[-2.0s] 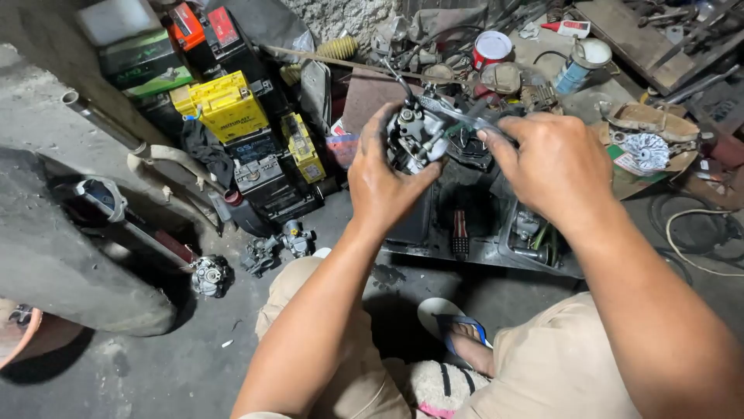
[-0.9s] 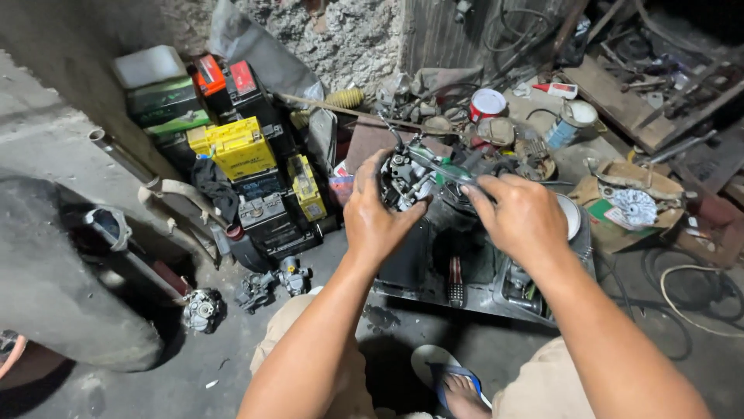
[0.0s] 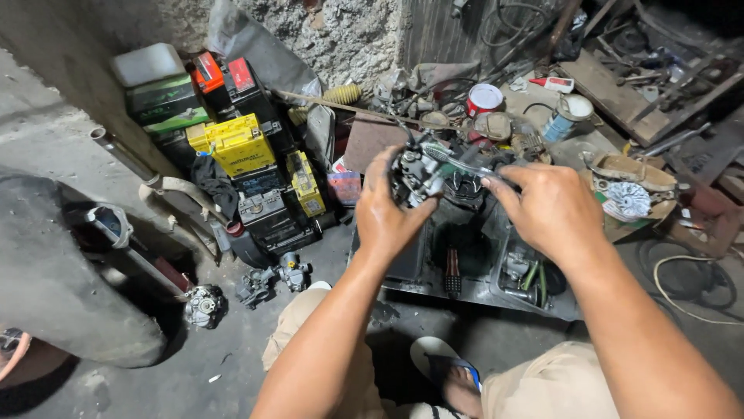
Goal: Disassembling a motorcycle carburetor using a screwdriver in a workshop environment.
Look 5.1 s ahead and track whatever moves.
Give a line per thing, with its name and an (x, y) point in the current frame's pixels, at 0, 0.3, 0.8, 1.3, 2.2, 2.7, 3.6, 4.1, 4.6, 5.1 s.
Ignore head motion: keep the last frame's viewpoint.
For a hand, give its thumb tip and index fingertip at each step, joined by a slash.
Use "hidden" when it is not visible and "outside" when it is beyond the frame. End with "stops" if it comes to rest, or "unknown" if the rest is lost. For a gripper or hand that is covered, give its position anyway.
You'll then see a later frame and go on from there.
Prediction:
silver metal carburetor body: (415, 173) (420, 178) (389, 171) (368, 152) (399, 179) (394, 178) (362, 161) (397, 173) (383, 164) (373, 168)
gray toothbrush: (467, 168) (471, 172) (439, 162) (424, 160) (440, 163) (438, 162) (436, 164) (436, 160) (470, 165) (418, 164)
left hand: (436, 201)/(398, 152) (437, 203)/(401, 154) (415, 193)/(369, 146) (380, 162)/(334, 149) (382, 156)/(391, 165) (368, 155)/(396, 167) (324, 160)/(380, 169) (360, 162)/(413, 176) (348, 164)/(407, 175) (331, 161)/(377, 169)
right hand: (494, 183)/(500, 174) (495, 189)/(502, 179) (461, 178)/(468, 169) (442, 178)/(448, 168) (460, 175)/(464, 168) (465, 178)/(469, 172) (446, 175)/(451, 168) (456, 173)/(458, 165) (487, 183)/(491, 176) (436, 177)/(442, 174)

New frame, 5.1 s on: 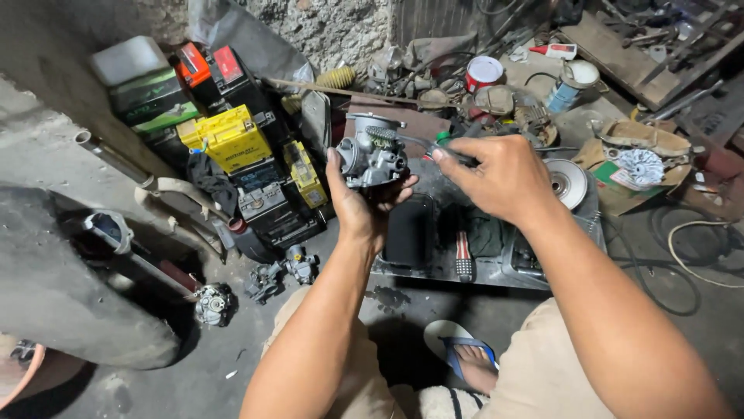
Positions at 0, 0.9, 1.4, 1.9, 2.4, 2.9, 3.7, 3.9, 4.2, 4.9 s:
silver metal carburetor body: (374, 152) (380, 151) (407, 161) (436, 165) (407, 166) (401, 161) (412, 160) (414, 158) (403, 163) (394, 153)
gray toothbrush: (422, 144) (446, 146) (468, 160) (498, 183) (452, 180) (451, 170) (472, 168) (480, 173) (461, 172) (470, 153)
left hand: (329, 148)/(379, 153) (335, 145)/(400, 162) (369, 145)/(413, 155) (397, 147)/(443, 158) (362, 148)/(416, 165) (348, 144)/(412, 161) (365, 150)/(423, 161) (370, 147)/(420, 157) (354, 147)/(409, 163) (355, 148)/(408, 170)
right hand: (443, 158)/(448, 154) (462, 157)/(473, 149) (493, 174)/(500, 164) (521, 195)/(533, 188) (476, 191)/(482, 176) (476, 183)/(486, 169) (488, 172)/(502, 161) (499, 179)/(514, 171) (487, 179)/(483, 185) (488, 161)/(490, 161)

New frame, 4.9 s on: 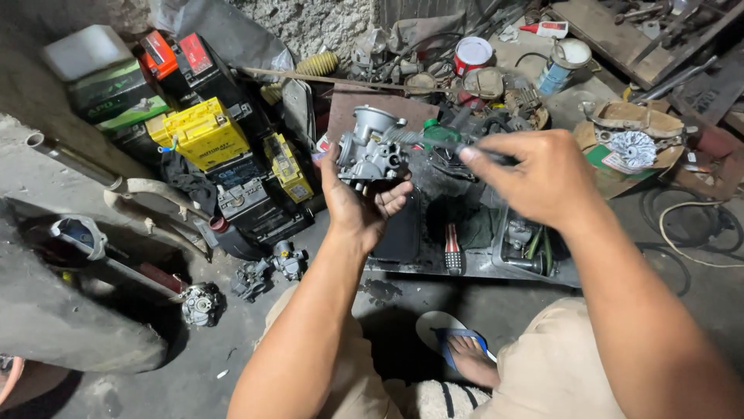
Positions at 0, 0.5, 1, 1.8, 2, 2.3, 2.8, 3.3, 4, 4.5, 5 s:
silver metal carburetor body: (372, 147) (369, 149) (389, 155) (407, 165) (401, 161) (379, 153) (362, 153) stops
gray toothbrush: (451, 145) (446, 147) (482, 153) (473, 157) (470, 154) (436, 144) (401, 141) (452, 134) (473, 117) (468, 134) (484, 116)
left hand: (329, 143)/(388, 164) (327, 147)/(380, 146) (343, 148)/(413, 167) (364, 156)/(436, 173) (351, 153)/(423, 165) (330, 153)/(401, 165) (321, 145)/(363, 153) (328, 158)/(389, 156) (323, 158)/(388, 152) (328, 160)/(394, 157) (314, 161)/(397, 156)
right hand: (471, 154)/(473, 154) (470, 162)/(478, 147) (513, 166)/(509, 163) (507, 173)/(510, 159) (498, 167)/(505, 156) (462, 157)/(467, 146) (425, 155)/(431, 145) (475, 141)/(484, 134) (495, 128)/(498, 123) (488, 144)/(495, 132) (504, 130)/(509, 118)

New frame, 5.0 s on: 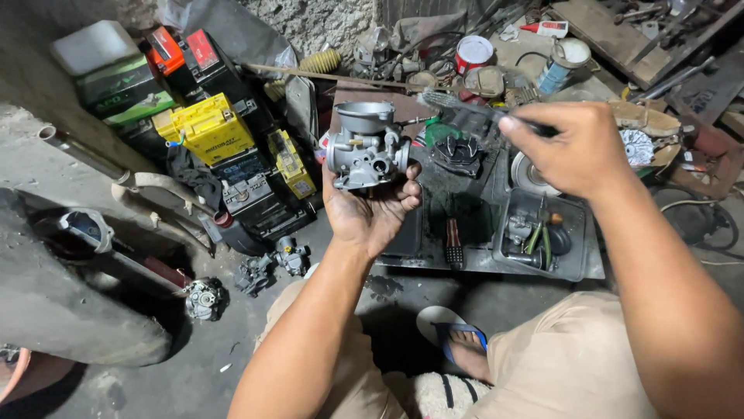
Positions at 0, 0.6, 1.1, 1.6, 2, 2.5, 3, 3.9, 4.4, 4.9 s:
silver metal carburetor body: (366, 147) (367, 147) (356, 150) (342, 141) (342, 141) (366, 136) (358, 137) (348, 137) (335, 126) (344, 132)
gray toothbrush: (486, 113) (469, 140) (443, 148) (414, 157) (404, 168) (414, 178) (451, 170) (402, 163) (414, 143) (432, 163)
left hand: (320, 155)/(401, 151) (319, 154)/(397, 149) (309, 158)/(379, 147) (305, 156)/(357, 146) (301, 150)/(344, 146) (304, 130)/(338, 115) (308, 151)/(362, 137) (299, 149)/(366, 146) (297, 138)/(354, 130) (295, 143)/(361, 137)
right hand: (505, 126)/(510, 115) (493, 151)/(500, 141) (467, 163)/(471, 158) (435, 174)/(453, 156) (436, 181)/(427, 197) (443, 190)/(455, 178) (474, 177)/(484, 180) (425, 185)/(429, 174) (437, 168)/(446, 158) (457, 187)/(464, 174)

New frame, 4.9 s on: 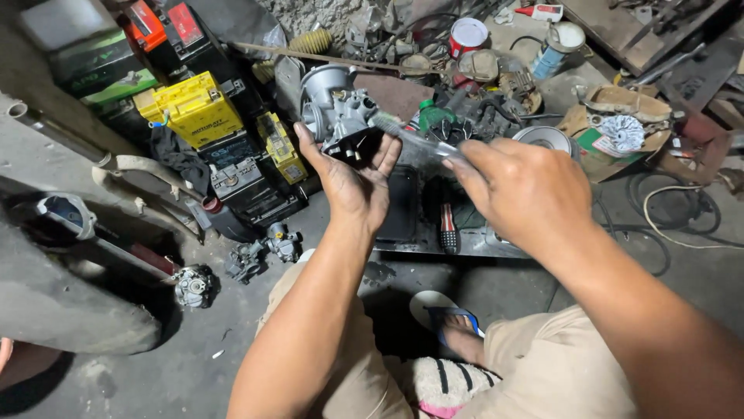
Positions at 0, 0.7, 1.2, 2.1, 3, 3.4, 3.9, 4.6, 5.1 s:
silver metal carburetor body: (338, 111) (322, 115) (326, 116) (323, 110) (372, 120) (391, 129) (408, 135) (360, 118) (344, 117)
gray toothbrush: (430, 143) (400, 148) (411, 144) (433, 153) (483, 104) (482, 125) (477, 126) (432, 87) (419, 98)
left hand: (287, 121)/(355, 117) (269, 132)/(343, 119) (284, 132)/(355, 112) (294, 135)/(360, 103) (332, 133)/(409, 131) (357, 141)/(431, 145) (363, 132)/(443, 145) (319, 114)/(360, 114) (357, 134)/(300, 106)
right hand: (455, 167)/(462, 154) (426, 170)/(430, 157) (436, 167)/(446, 159) (452, 172)/(460, 161) (514, 128)/(511, 123) (509, 137)/(510, 133) (502, 137)/(516, 119) (458, 94)/(467, 97) (445, 106)/(459, 99)

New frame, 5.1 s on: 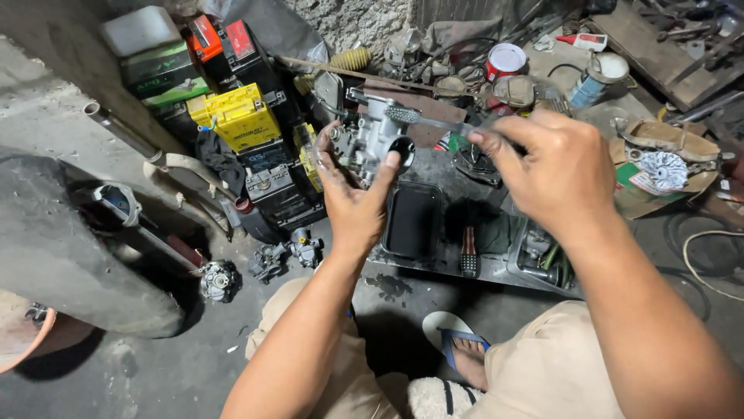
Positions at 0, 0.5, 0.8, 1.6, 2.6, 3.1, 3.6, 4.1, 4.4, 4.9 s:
silver metal carburetor body: (378, 140) (393, 143) (392, 144) (388, 142) (391, 127) (424, 130) (432, 140) (421, 131) (405, 129) (401, 145)
gray toothbrush: (451, 127) (444, 149) (446, 162) (454, 166) (520, 118) (480, 134) (483, 125) (476, 144) (503, 150) (502, 107)
left hand: (388, 157)/(338, 126) (420, 164)/(359, 126) (420, 164)/(363, 126) (414, 167)/(366, 130) (377, 185)/(403, 125) (403, 154)/(451, 144) (418, 171)/(453, 166) (406, 157)/(443, 150) (405, 174)/(415, 132) (400, 166)/(365, 136)
right hand: (477, 136)/(491, 130) (472, 167)/(487, 160) (468, 177)/(490, 180) (478, 182)/(494, 177) (542, 140)/(544, 140) (513, 161)/(516, 153) (506, 150)/(509, 143) (508, 174)/(510, 166) (521, 172)/(532, 170) (534, 145)/(529, 123)

